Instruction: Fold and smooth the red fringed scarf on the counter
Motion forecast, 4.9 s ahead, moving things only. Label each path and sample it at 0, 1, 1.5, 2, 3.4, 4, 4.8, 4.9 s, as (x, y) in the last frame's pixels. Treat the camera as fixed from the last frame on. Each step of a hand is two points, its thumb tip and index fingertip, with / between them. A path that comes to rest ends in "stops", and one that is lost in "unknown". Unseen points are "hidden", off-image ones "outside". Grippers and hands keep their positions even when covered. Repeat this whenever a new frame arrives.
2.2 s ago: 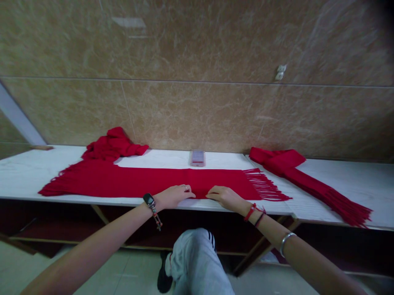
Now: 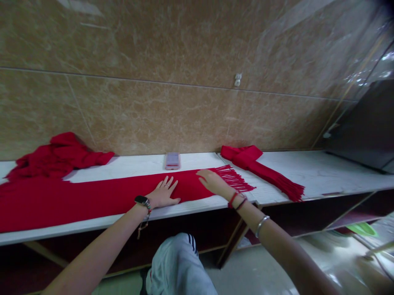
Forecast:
red fringed scarf: (132, 190) (131, 194) (134, 191) (134, 196) (126, 193) stops
left hand: (180, 200)/(177, 182) (181, 202)/(174, 183) (181, 201)/(175, 183) (106, 195)/(105, 188) (133, 207)/(136, 208) (132, 210)/(140, 211) (145, 212)/(148, 199) (146, 209)/(142, 199)
right hand: (200, 180)/(196, 176) (188, 180)/(186, 174) (192, 179)/(190, 171) (190, 182)/(188, 175) (161, 203)/(158, 204) (163, 205)/(163, 208) (161, 201)/(156, 202) (162, 198)/(156, 198)

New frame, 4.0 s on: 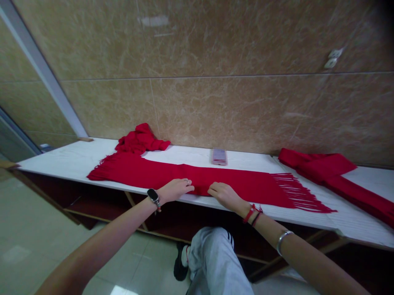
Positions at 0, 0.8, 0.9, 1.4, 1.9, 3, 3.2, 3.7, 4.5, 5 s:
red fringed scarf: (182, 174) (181, 173) (181, 172) (181, 172) (183, 176) (187, 176) (188, 176) (188, 176) (189, 176) (190, 181)
left hand: (185, 189)/(191, 192) (196, 194)/(197, 184) (196, 192)/(192, 183) (189, 184)/(188, 176) (187, 187)/(181, 170) (187, 187)/(184, 168) unknown
right hand: (211, 192)/(210, 195) (209, 189)/(203, 188) (211, 187)/(204, 185) (211, 184)/(206, 179) (210, 182)/(208, 178) (266, 179)/(266, 173) (230, 176)/(230, 169) (247, 175)/(245, 169) (258, 172)/(254, 170) (277, 198)/(271, 200)

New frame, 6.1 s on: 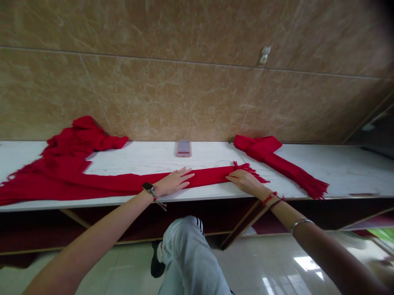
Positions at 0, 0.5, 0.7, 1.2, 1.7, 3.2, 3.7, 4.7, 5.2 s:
left hand: (188, 183)/(194, 176) (181, 181)/(188, 176) (181, 181)/(188, 175) (180, 181)/(188, 175) (180, 181)/(187, 175) (184, 178)/(191, 175) (205, 175)/(209, 169) stops
right hand: (233, 180)/(226, 179) (248, 173)/(241, 171) (228, 170)/(222, 170) (251, 167)/(246, 169) (236, 166)/(236, 168) (243, 166)/(240, 167) (238, 169)/(235, 164) (230, 166)/(226, 166) (238, 165)/(237, 163)

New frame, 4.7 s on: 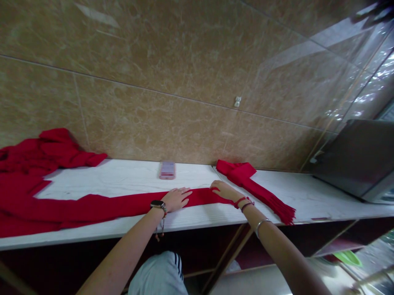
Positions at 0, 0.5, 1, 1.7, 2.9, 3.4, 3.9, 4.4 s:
red fringed scarf: (121, 206) (121, 206) (121, 206) (122, 206) (112, 203) stops
left hand: (189, 200)/(193, 194) (189, 200)/(193, 194) (189, 199)/(193, 193) (188, 199)/(192, 191) (149, 207)/(155, 198) (144, 205)/(151, 195) stops
right hand: (213, 191)/(209, 190) (221, 190)/(220, 188) (235, 195)/(231, 196) (215, 193)/(210, 190) (189, 190)/(187, 182) (181, 196)/(179, 188) (211, 188)/(209, 183) (170, 201)/(169, 191)

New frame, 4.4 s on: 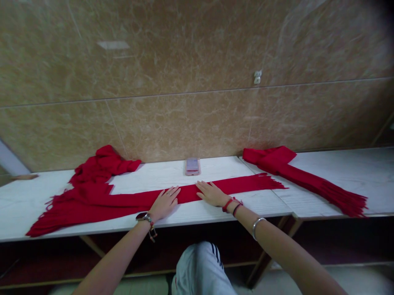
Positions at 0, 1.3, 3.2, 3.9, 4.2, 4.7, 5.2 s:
left hand: (177, 199)/(181, 190) (181, 198)/(185, 198) (186, 205)/(190, 195) (137, 208)/(142, 199) (138, 208)/(143, 198) (117, 209)/(127, 203) (104, 218)/(115, 214)
right hand: (198, 194)/(196, 185) (226, 194)/(216, 192) unknown

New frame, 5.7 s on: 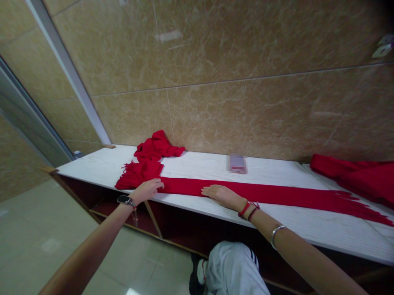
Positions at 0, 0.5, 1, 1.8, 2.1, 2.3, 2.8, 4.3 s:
red fringed scarf: (191, 186) (191, 187) (193, 187) (192, 186) (193, 187) (193, 187) (197, 187) (201, 185)
left hand: (154, 189)/(162, 189) (166, 184)/(172, 186) (191, 191)/(196, 183) (174, 187)/(190, 184) (171, 190)/(190, 187) (171, 192)/(190, 187) (192, 191)/(194, 182) (187, 182)/(190, 177)
right hand: (209, 197)/(200, 195) (208, 198)/(199, 195) (206, 197)/(199, 189) (213, 195)/(201, 192) (214, 195)/(201, 193) (215, 196)/(201, 193) (213, 200)/(206, 190) (279, 192)/(274, 182)

